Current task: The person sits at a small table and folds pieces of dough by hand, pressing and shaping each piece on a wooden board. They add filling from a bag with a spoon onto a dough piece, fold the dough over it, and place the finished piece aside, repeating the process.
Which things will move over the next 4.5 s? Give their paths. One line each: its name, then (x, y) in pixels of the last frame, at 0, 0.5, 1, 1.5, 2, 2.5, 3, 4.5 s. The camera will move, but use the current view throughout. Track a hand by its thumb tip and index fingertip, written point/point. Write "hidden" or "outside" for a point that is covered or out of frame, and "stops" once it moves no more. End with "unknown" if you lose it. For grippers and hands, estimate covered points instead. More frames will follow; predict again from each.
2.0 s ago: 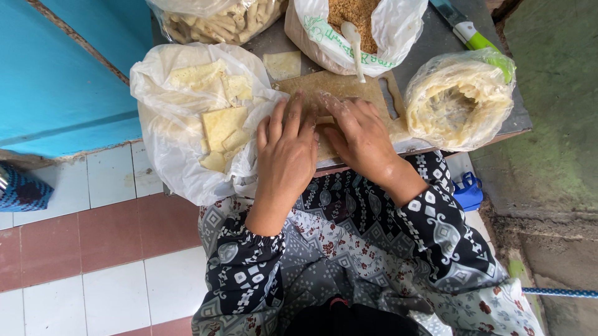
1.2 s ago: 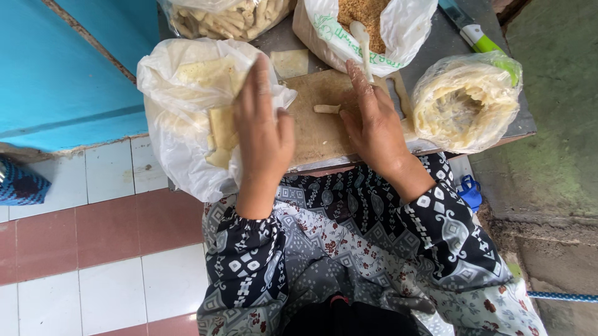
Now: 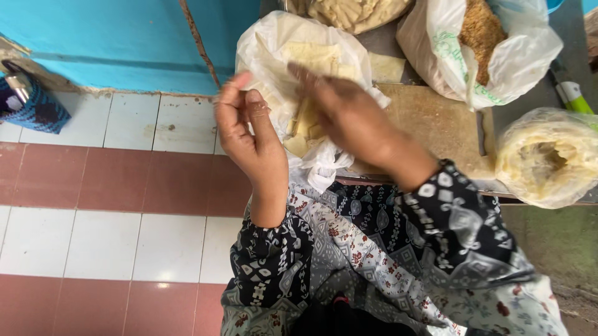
stack of yellow dough squares: (307, 118) (313, 87) (314, 95) (311, 100) stops
thin pale dough sheet: hidden hidden hidden (381, 75) (347, 103) (354, 118) (375, 130) (365, 141)
left hand: (258, 94)/(250, 78) (299, 98)/(302, 95) (299, 96)/(300, 94) (298, 102)/(282, 79) (334, 110)/(342, 110) (343, 134)/(344, 118) (359, 147)/(356, 134) (354, 144)/(353, 133)
right hand: (318, 114)/(301, 70) (323, 84)/(324, 41) (330, 81)/(342, 49) (403, 65)/(423, 46) (363, 124)/(392, 82) (371, 139)/(389, 100) (370, 148)/(396, 106) (380, 143)/(408, 95)

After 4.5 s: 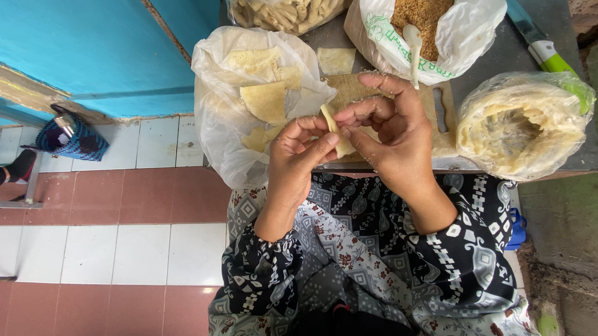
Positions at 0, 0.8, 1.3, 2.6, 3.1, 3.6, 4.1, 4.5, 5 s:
thin pale dough sheet: (336, 131) (341, 134) (354, 104) (335, 119) (335, 114) (349, 112) (341, 109) (344, 109) (350, 119)
thin pale dough sheet: hidden hidden (309, 118) hidden hidden hidden hidden hidden (322, 119)
left hand: (329, 135)/(329, 125) (330, 136)/(330, 132) (284, 119)/(275, 114) (332, 132)/(323, 119) (334, 133)/(330, 126) (341, 139)/(339, 120) (336, 133)/(333, 121) (338, 136)/(334, 122) (304, 124)/(302, 123)
right hand: (349, 131)/(366, 79) (349, 129)/(364, 80) (384, 95)/(392, 72) (358, 117)/(360, 86) (351, 134)/(356, 88) (358, 120)/(368, 83) (347, 125)/(360, 87) (352, 122)/(366, 85) (374, 106)/(384, 76)

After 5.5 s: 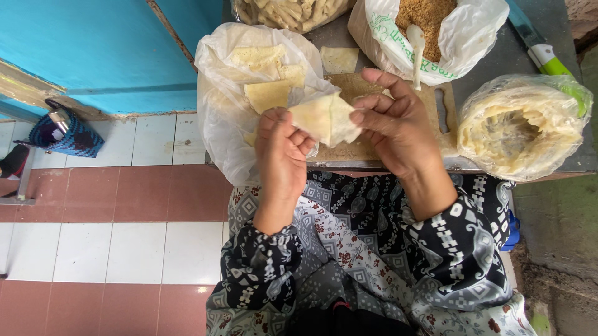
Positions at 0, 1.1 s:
thin pale dough sheet: (344, 121) (398, 82)
thin pale dough sheet: (314, 116) (203, 171)
left hand: (284, 118)/(285, 115) (209, 171)/(169, 142)
right hand: (361, 112)/(366, 75) (371, 110)/(369, 89)

